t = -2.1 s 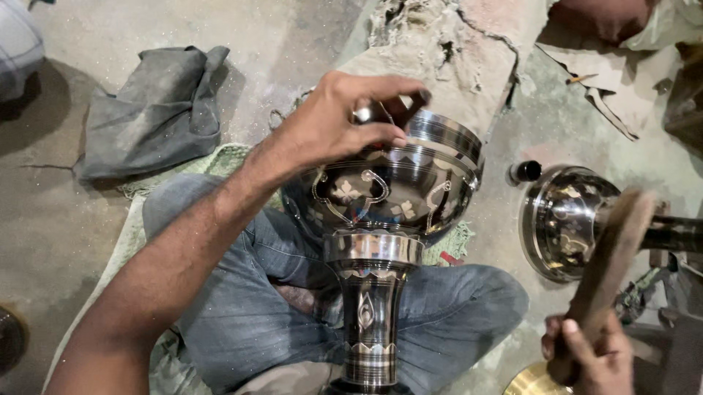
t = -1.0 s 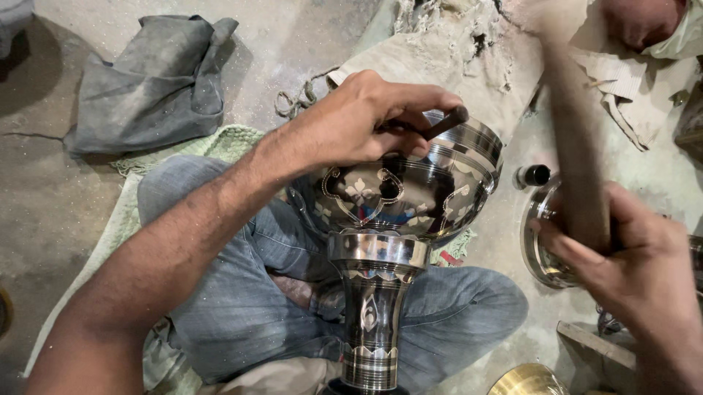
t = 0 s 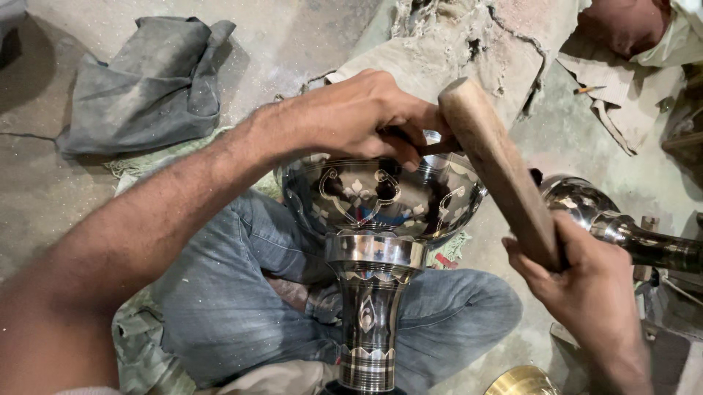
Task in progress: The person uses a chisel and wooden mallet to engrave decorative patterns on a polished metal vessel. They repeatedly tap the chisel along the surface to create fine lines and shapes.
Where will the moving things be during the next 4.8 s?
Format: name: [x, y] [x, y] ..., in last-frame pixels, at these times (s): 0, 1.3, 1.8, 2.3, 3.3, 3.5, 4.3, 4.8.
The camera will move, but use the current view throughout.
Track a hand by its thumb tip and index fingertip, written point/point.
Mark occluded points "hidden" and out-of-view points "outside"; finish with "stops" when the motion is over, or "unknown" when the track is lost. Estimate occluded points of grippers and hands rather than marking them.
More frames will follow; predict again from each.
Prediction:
wooden mallet stick: [505, 176] [495, 214] [495, 180] [560, 100] [499, 157] [505, 155] [548, 199] [476, 207]
small metal chisel: [436, 147] [424, 167] [409, 111] [403, 109] [402, 133] [407, 133] [400, 153] [388, 164]
left hand: [411, 157]/[460, 125] [400, 161]/[451, 169] [393, 140]/[425, 92] [391, 129]/[420, 88] [385, 140]/[420, 119] [383, 143]/[425, 123] [373, 159]/[420, 144] [368, 161]/[406, 162]
right hand: [504, 250]/[528, 235] [491, 257]/[509, 259] [493, 254]/[515, 191] [522, 204]/[540, 142] [528, 223]/[541, 172] [536, 224]/[557, 173] [504, 220]/[533, 194] [497, 230]/[517, 208]

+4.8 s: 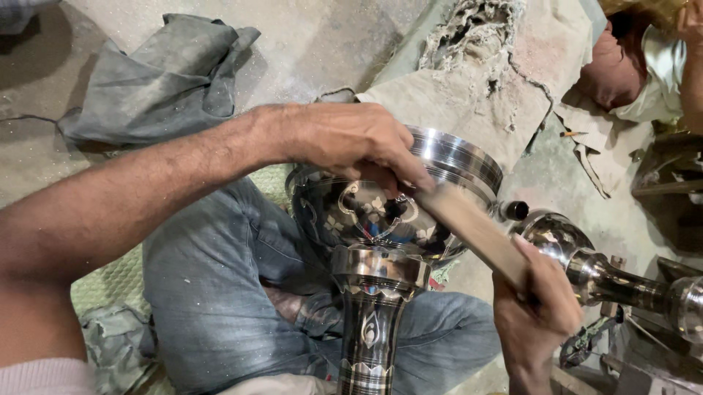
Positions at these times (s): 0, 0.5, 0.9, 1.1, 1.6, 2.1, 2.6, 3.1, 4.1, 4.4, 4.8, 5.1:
wooden mallet stick: [481, 238] [492, 219] [486, 151] [476, 126] [433, 104] [414, 111] [330, 82] [446, 107] [418, 153] [380, 108] [393, 99] [474, 112]
small metal chisel: [411, 191] [403, 125] [341, 130] [342, 133] [343, 139] [337, 143] [336, 143] [371, 139] [364, 183] [372, 154] [375, 155] [396, 155]
left hand: [391, 185]/[429, 192] [393, 143]/[424, 129] [360, 149]/[344, 110] [365, 149]/[343, 113] [360, 151]/[348, 134] [355, 154]/[342, 139] [357, 157]/[346, 140] [392, 155]/[370, 121] [392, 164]/[382, 161] [392, 169]/[384, 160] [396, 168]/[387, 156] [411, 163]/[404, 134]
right hand: [498, 261]/[520, 242] [490, 253]/[517, 225] [542, 212]/[534, 150] [557, 161]/[517, 106] [513, 104]/[458, 76] [477, 102]/[443, 89] [436, 105]/[406, 55] [542, 151]/[495, 76] [520, 156]/[468, 126] [506, 147]/[474, 92] [535, 153]/[501, 107] [542, 185]/[582, 129]

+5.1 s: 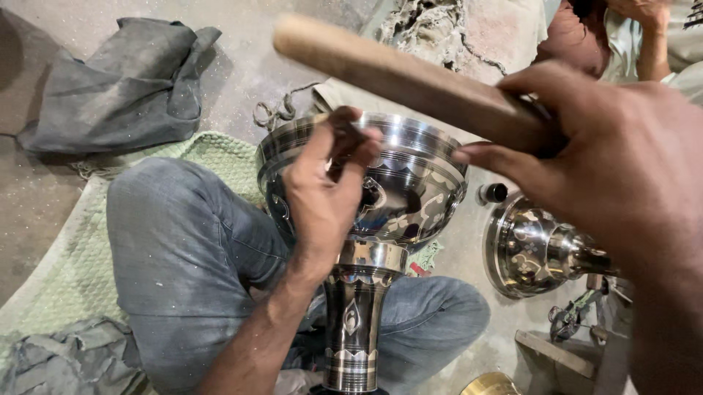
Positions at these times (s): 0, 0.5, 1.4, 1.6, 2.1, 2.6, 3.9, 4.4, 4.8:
wooden mallet stick: [423, 88] [451, 79] [424, 110] [445, 120] [382, 78] [463, 140] [509, 150] [438, 111] [452, 105]
small metal chisel: [351, 136] [367, 134] [366, 139] [371, 146] [366, 147] hidden [396, 158] [393, 151] [400, 153]
left hand: [367, 143]/[357, 115] [380, 151]/[373, 117] [385, 151]/[377, 135] [383, 152]/[374, 145] [384, 158]/[376, 151] [381, 164]/[373, 162] [409, 160]/[401, 155] [409, 164]/[400, 165] [414, 170]/[405, 171]
right hand: [491, 153]/[523, 97] [546, 132]/[559, 105] [532, 120]/[541, 123] [539, 115]/[548, 122] [513, 113]/[523, 111] [511, 111]/[516, 130] [549, 136]/[562, 151] [559, 146]/[558, 152] [559, 141]/[559, 144]

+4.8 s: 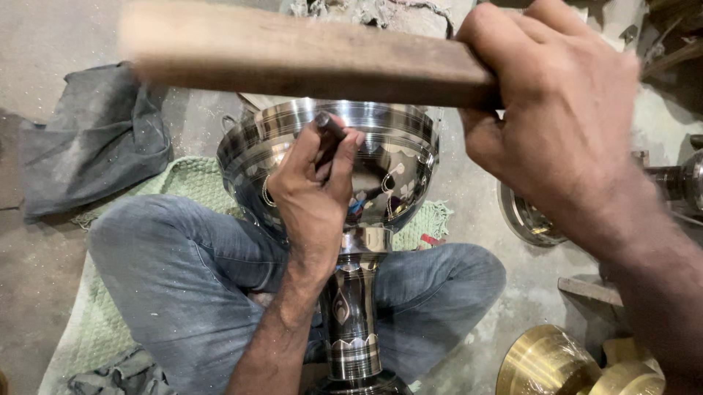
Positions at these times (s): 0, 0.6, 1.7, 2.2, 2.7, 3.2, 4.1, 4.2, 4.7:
wooden mallet stick: [351, 60] [347, 72] [490, 73] [438, 81] [451, 124] [396, 71] [435, 143] [416, 119] [425, 157]
small metal chisel: [332, 127] [335, 131] [378, 111] [371, 117] [363, 141] [373, 127] [361, 172] [365, 168] [366, 182]
left hand: [350, 141]/[347, 144] [355, 143]/[349, 144] [379, 130]/[370, 91] [380, 129]/[374, 111] [379, 135]/[368, 129] [384, 137]/[373, 132] [378, 154]/[369, 150] [378, 159]/[371, 152] [385, 161]/[378, 155]
right hand: [482, 63]/[479, 67] [481, 68]/[483, 74] [545, 144]/[538, 58] [540, 146]/[520, 81] [503, 124]/[478, 89] [506, 128]/[488, 86] [509, 138]/[490, 113] [508, 140]/[492, 114] [495, 154]/[479, 136]

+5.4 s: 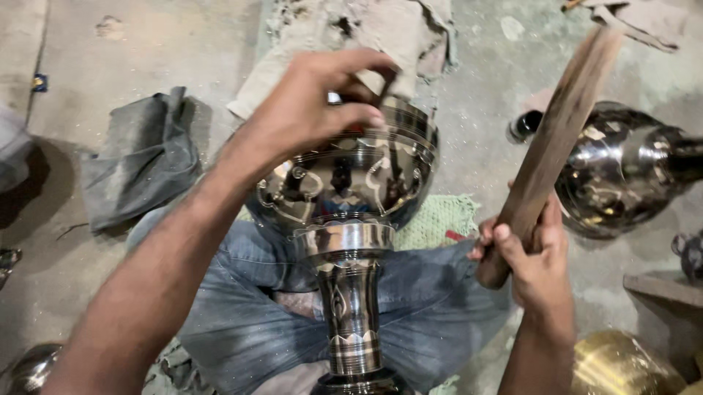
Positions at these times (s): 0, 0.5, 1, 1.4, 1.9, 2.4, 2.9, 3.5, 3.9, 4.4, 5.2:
wooden mallet stick: [549, 156] [512, 154] [511, 113] [493, 130] [535, 109] [524, 120] [518, 136] [480, 157] [462, 169] [519, 183] [456, 161]
small metal chisel: [384, 90] [400, 101] [400, 103] [399, 106] [390, 104] [395, 104] [402, 114] [403, 121] [399, 130] [397, 138] [365, 102]
left hand: [380, 115]/[395, 62] [391, 128]/[414, 76] [391, 129]/[417, 86] [385, 133]/[401, 100] [379, 133]/[400, 78] [382, 130]/[407, 80] [387, 137]/[415, 96] [384, 142]/[411, 107] [381, 149]/[416, 115] [380, 150]/[410, 133] [353, 125]/[376, 78]
right hand: [497, 224]/[519, 184] [490, 217]/[500, 194] [484, 201]/[502, 173] [475, 207]/[492, 185] [508, 187]/[510, 176] [485, 200]/[495, 188] [476, 214]/[483, 203] [469, 233]/[471, 216] [459, 238]/[465, 223] [449, 234]/[456, 241] [465, 228]/[475, 172]

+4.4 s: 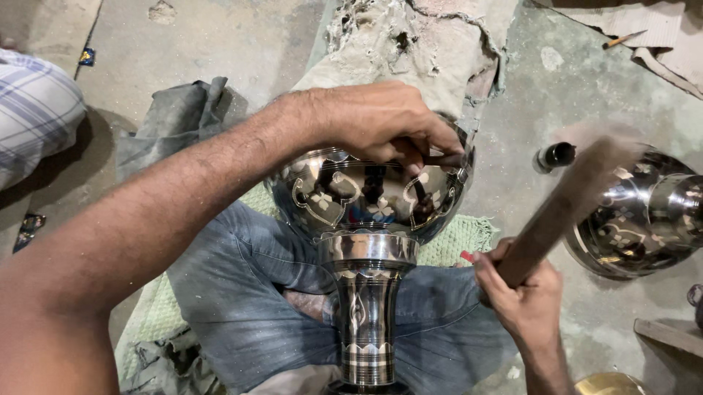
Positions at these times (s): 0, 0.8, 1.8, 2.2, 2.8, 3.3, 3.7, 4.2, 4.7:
wooden mallet stick: [555, 219] [492, 189] [510, 144] [501, 149] [490, 163] [542, 189] [550, 190] [585, 265] [519, 247]
small metal chisel: [442, 160] [416, 122] [415, 127] [413, 130] [411, 140] [409, 144] [405, 149] [488, 115] [485, 156]
left hand: [423, 170]/[455, 158] [400, 143]/[431, 100] [398, 150]/[426, 109] [397, 150]/[421, 114] [390, 154]/[428, 122] [389, 159]/[425, 133] [380, 161]/[421, 134] [467, 140]/[504, 96] [462, 170]/[496, 144]
right hand: [476, 261]/[482, 268] [494, 257]/[510, 202] [501, 228]/[521, 205] [490, 236]/[508, 218] [477, 238]/[498, 228] [474, 245]/[489, 241] [468, 243]/[487, 237] [514, 287]/[536, 278] [495, 294]/[492, 282]

